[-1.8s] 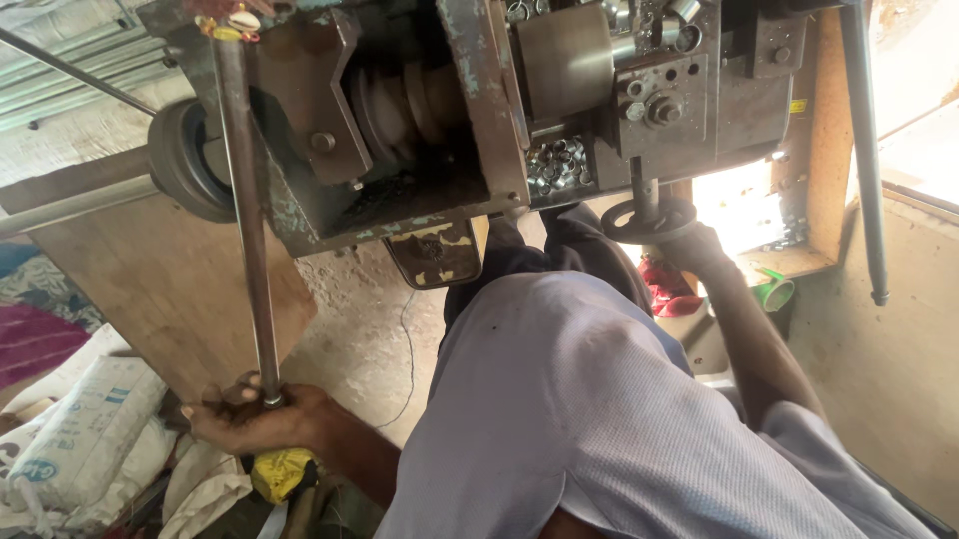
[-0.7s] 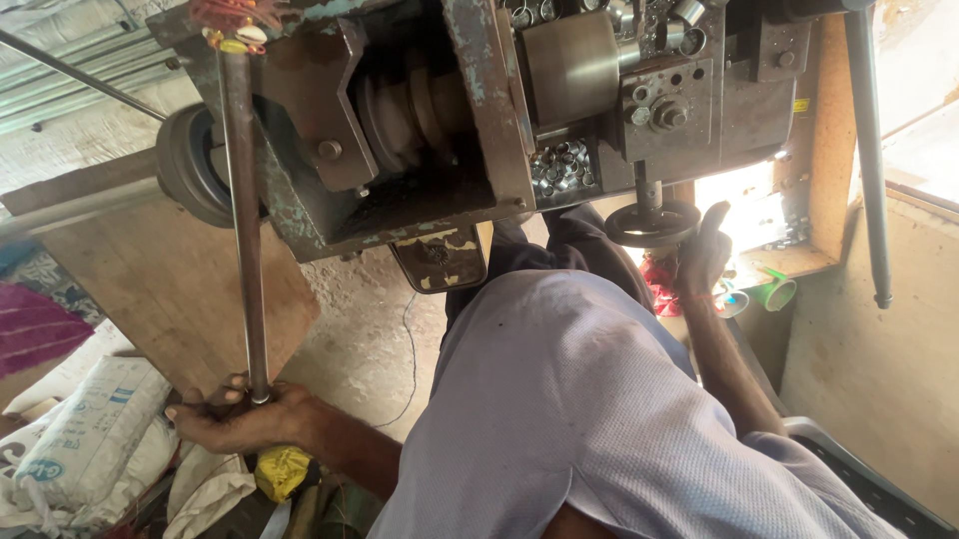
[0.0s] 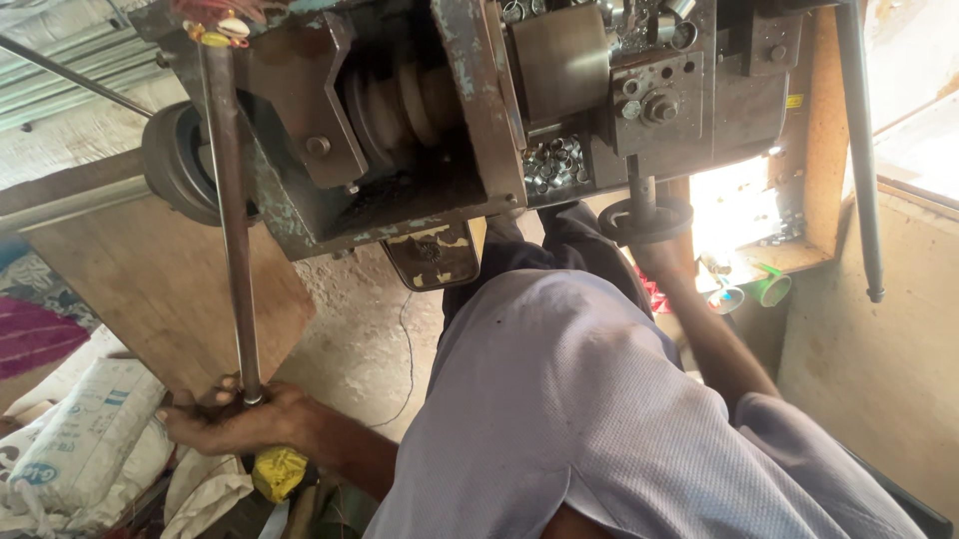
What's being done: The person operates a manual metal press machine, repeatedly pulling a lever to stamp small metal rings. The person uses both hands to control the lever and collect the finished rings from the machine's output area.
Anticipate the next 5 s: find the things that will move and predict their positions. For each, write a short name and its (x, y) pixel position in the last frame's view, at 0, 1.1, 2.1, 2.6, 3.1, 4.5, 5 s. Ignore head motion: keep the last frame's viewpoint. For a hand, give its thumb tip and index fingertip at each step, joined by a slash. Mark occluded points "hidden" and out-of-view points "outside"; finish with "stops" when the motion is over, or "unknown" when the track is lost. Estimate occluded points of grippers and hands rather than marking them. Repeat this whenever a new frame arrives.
right hand: (624, 221)/(622, 221) (599, 242)/(600, 229) (641, 234)/(640, 235) (604, 251)/(606, 248) (600, 244)/(609, 231) (622, 237)/(615, 234) (604, 248)/(606, 246)

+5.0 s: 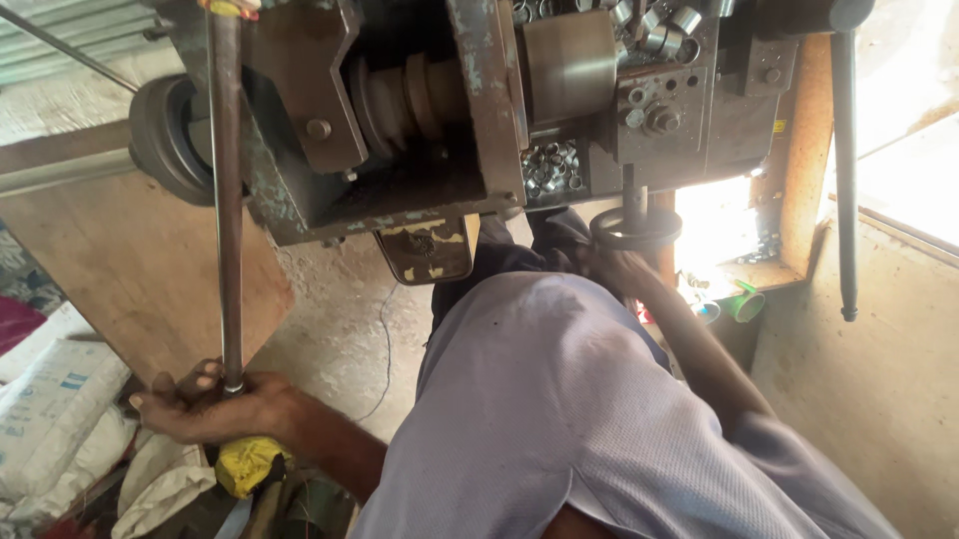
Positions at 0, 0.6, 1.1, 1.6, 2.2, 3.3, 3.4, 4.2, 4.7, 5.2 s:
right hand: (594, 251)/(595, 249) (649, 230)/(644, 229) (704, 216)/(657, 222) (714, 207)/(670, 245) (658, 247)/(640, 249) (632, 239)/(622, 236) (687, 222)/(649, 222) (602, 234)/(607, 222) (584, 238)/(586, 226) (628, 248)/(627, 247)

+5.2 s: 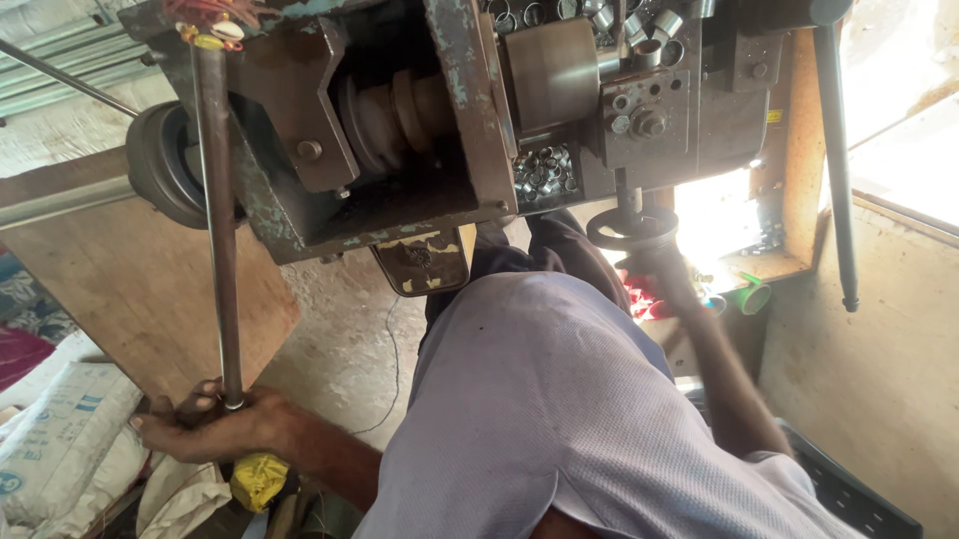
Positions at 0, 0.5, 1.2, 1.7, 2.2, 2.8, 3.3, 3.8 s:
right hand: (625, 249)/(624, 248) (690, 214)/(646, 215) (661, 222)/(638, 228) (616, 257)/(610, 267) (587, 245)/(593, 231) (677, 223)/(643, 224) (705, 202)/(653, 225) (646, 237)/(637, 246)

